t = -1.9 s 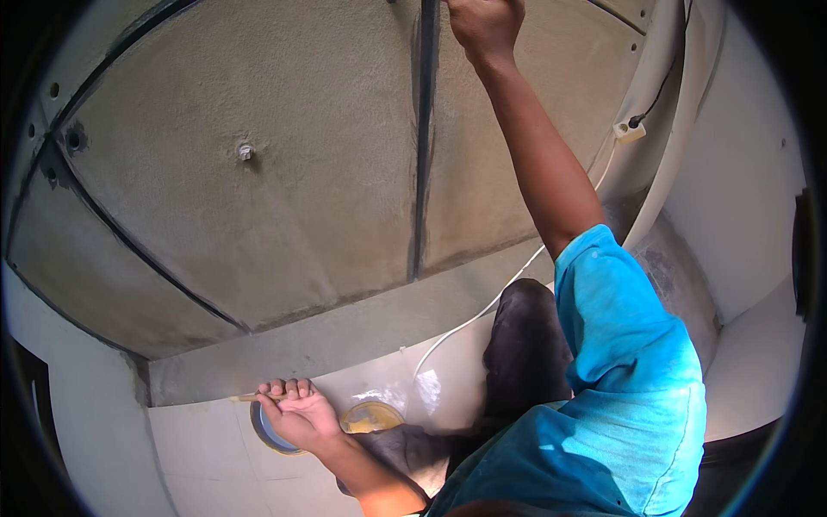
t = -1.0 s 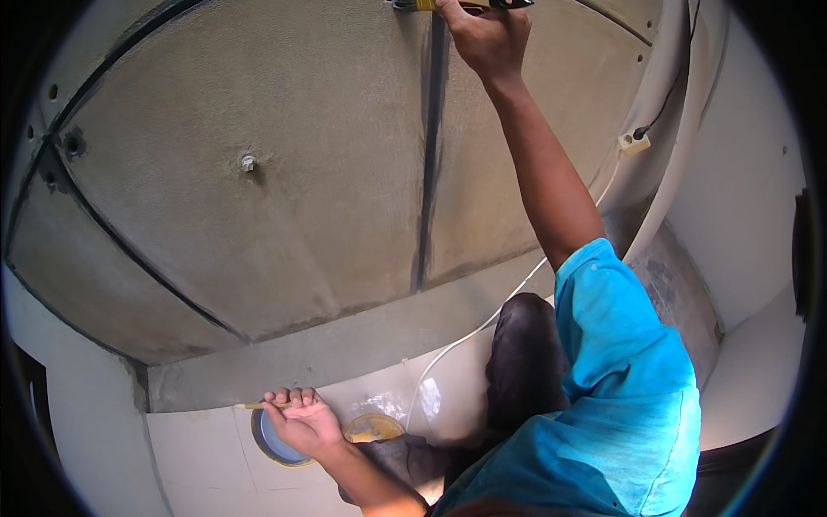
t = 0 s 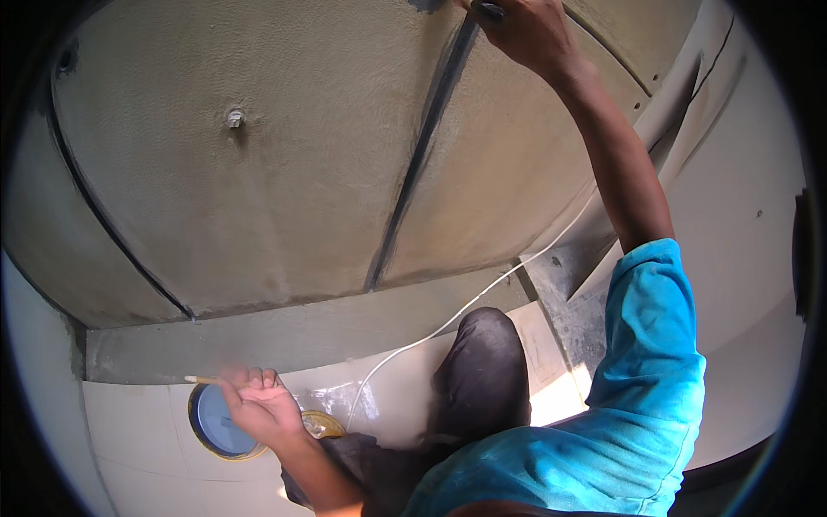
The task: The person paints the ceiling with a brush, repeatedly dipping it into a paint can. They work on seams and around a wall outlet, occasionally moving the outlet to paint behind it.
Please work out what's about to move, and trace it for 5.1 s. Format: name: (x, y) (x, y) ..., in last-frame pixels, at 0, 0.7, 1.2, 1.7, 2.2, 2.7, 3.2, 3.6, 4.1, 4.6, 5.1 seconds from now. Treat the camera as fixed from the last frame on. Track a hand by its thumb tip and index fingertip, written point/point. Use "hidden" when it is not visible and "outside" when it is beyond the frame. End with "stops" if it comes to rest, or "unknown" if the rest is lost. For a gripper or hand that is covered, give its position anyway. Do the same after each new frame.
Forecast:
wide paintbrush with cream and black handle: (481, 6) (470, 19) (471, 18) (472, 18) (472, 17) outside outside (566, 3) outside (557, 65) (554, 35)
thin wooden detail brush: (226, 383) (228, 378) (232, 371) (242, 363) (230, 371) (240, 362) (252, 345) (257, 345) (260, 339) (246, 344) (244, 341)
left hand: (217, 380)/(226, 371) (219, 373)/(227, 364) (228, 369)/(234, 361) (234, 359)/(242, 352) (220, 369)/(229, 362) (227, 356)/(236, 351) (241, 341)/(249, 336) (246, 341)/(255, 337) (248, 334)/(257, 330) (233, 337)/(242, 332) (234, 327)/(244, 325)
right hand: (476, 9)/outside (475, 21)/(456, 1) outside outside outside/(463, 2) outside outside (548, 3)/outside outside (565, 62)/(560, 59) (546, 29)/(546, 28)

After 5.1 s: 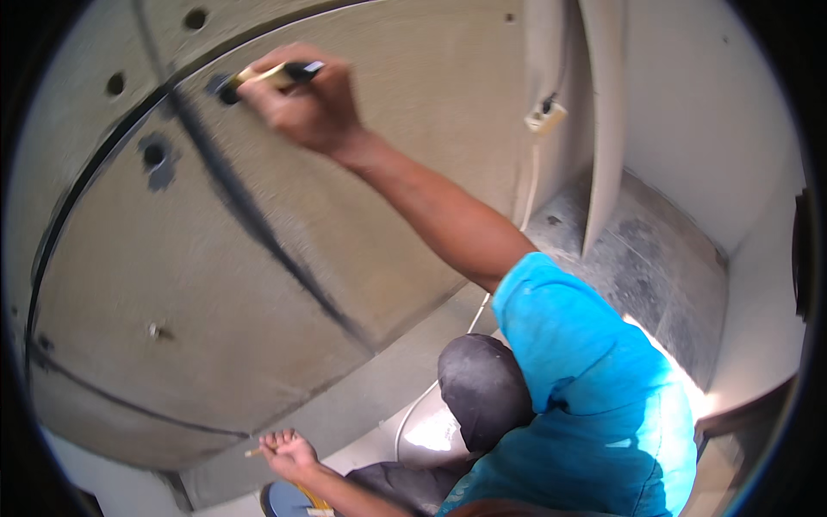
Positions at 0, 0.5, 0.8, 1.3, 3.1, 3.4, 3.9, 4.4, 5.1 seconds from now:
wide paintbrush with cream and black handle: (269, 76) (265, 63) (256, 61) (235, 83) (269, 108) (252, 115) (288, 68) (257, 50) (247, 74)
left hand: (257, 442)/(261, 438) (256, 439)/(259, 434) (261, 441)/(264, 438) (263, 438)/(267, 435) (270, 439)/(272, 435) (268, 438)/(270, 434) (259, 444)/(263, 439) (268, 431)/(268, 427) (264, 457)/(266, 451)
right hand: (250, 87)/(256, 81) (248, 79)/(255, 71) (251, 54)/(257, 52) (232, 71)/(233, 61) (275, 99)/(242, 108) (266, 108)/(237, 111) (283, 59)/(281, 64) (272, 26)/(292, 35) (253, 49)/(268, 65)

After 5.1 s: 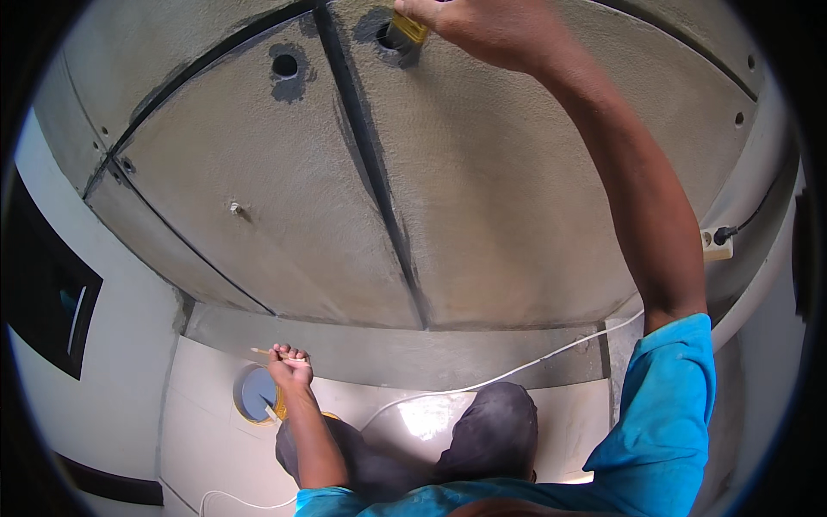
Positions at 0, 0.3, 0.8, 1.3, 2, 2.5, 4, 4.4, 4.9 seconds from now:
wide paintbrush with cream and black handle: (413, 21) (389, 71) (360, 142) (390, 73) (390, 5) (279, 244) (253, 387) (286, 372) (143, 203)
thin wooden detail brush: (275, 354) (268, 378) (245, 385) (248, 377) (262, 364) (239, 378) (198, 453) (197, 451) (191, 413)
left hand: (269, 349)/(273, 346) (251, 369)/(257, 367) (225, 379)/(231, 380) (237, 372)/(242, 369) (257, 359)/(261, 356) (233, 378)/(238, 374) (193, 452)/(196, 447) (193, 449)/(196, 446) (188, 411)/(191, 406)
right hand: outside/(446, 19) outside (346, 143)/(350, 125) (369, 76)/(372, 70) (366, 6)/outside (272, 249)/(272, 240) (251, 393)/(248, 387) (285, 368)/(288, 370) (141, 204)/(142, 200)

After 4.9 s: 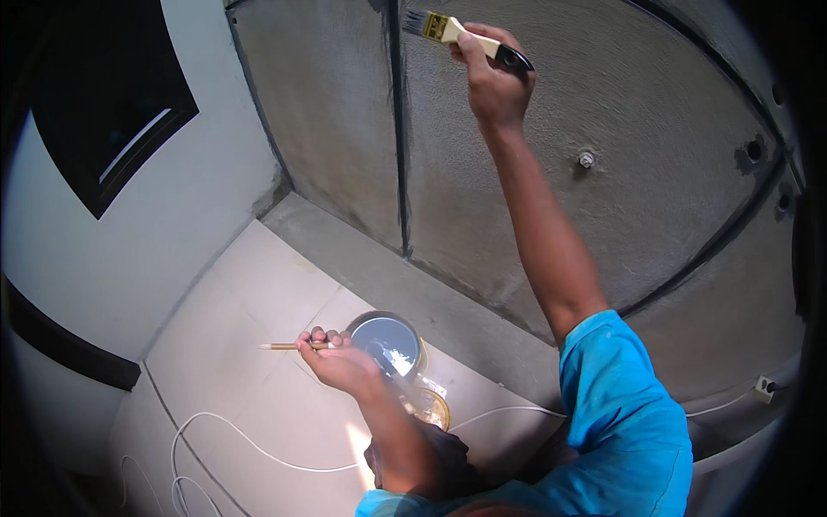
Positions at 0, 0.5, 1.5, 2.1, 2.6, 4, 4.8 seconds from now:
wide paintbrush with cream and black handle: (465, 37) (424, 40) hidden (409, 64) (443, 97) (397, 313) (444, 294)
thin wooden detail brush: (301, 346) (299, 341) (306, 338) (304, 339) (301, 339) (297, 354) (325, 315)
left hand: (298, 342)/(305, 336) (294, 337)/(304, 331) (300, 334)/(309, 328) (300, 335)/(309, 331) (296, 336)/(305, 331) (281, 355)/(291, 346) (314, 306)/(331, 302)
right hand: (465, 37)/(462, 34) (413, 38)/(417, 33) outside (400, 69)/(406, 66) (415, 86)/(422, 83) (394, 319)/(397, 312) (457, 291)/(445, 296)

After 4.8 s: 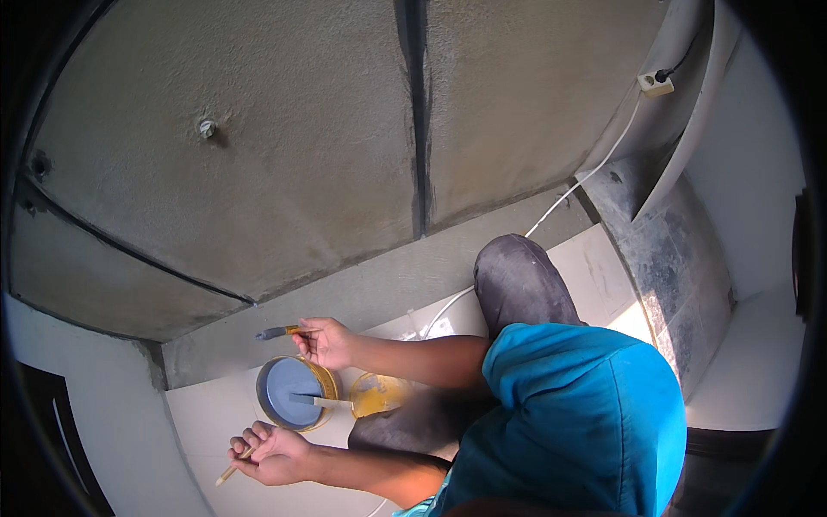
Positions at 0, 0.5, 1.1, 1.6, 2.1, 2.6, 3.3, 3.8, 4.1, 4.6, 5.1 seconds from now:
wide paintbrush with cream and black handle: (292, 331) (557, 142) (535, 186) (535, 172) (601, 78) (612, 73) (487, 144) (441, 177) (502, 102) (433, 228) (435, 218)
thin wooden detail brush: (240, 459) (245, 414) (297, 414) (292, 333) (346, 281) (332, 290) (316, 309) (311, 320) (312, 319) (313, 321) (321, 306)
left hand: (230, 461)/(231, 449) (235, 408)/(243, 397) (279, 418)/(290, 405) (280, 333)/(290, 322) (341, 281)/(348, 272) (325, 294)/(332, 285) (303, 313)/(312, 304) (297, 320)/(306, 313) (296, 321)/(306, 312) (296, 325)/(304, 313) (304, 309)/(314, 298)
right hand: (298, 318)/(295, 330) (565, 138)/(549, 134) (535, 182)/(528, 183) (534, 168)/(523, 168) (616, 76)/(587, 67) (632, 91)/(618, 64) (474, 150)/(490, 139) (432, 181)/(440, 179) (448, 68)/(460, 63) (430, 231)/(431, 227) (429, 223)/(428, 215)

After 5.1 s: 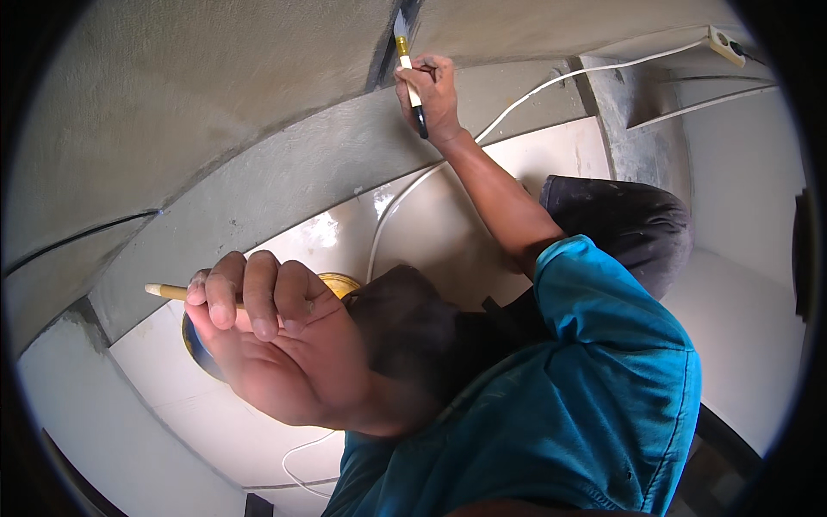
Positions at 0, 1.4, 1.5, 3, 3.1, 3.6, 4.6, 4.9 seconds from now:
wide paintbrush with cream and black handle: (408, 72) (399, 109) (398, 117) (435, 16) hidden hidden hidden hidden
thin wooden detail brush: (213, 299) (217, 348) (219, 337) (212, 310) (217, 295) (219, 272) (297, 339) (356, 350)
left hand: (188, 300)/(194, 303) (192, 351)/(218, 376) (194, 344)/(218, 366) (201, 314)/(206, 311) (202, 300)/(207, 297) (200, 273)/(208, 264) (262, 364)/(291, 341) (356, 347)/(382, 328)
right hand: (396, 78)/(399, 67) (389, 110)/(389, 100) (389, 118)/(389, 108) (423, 26)/(418, 17) unknown

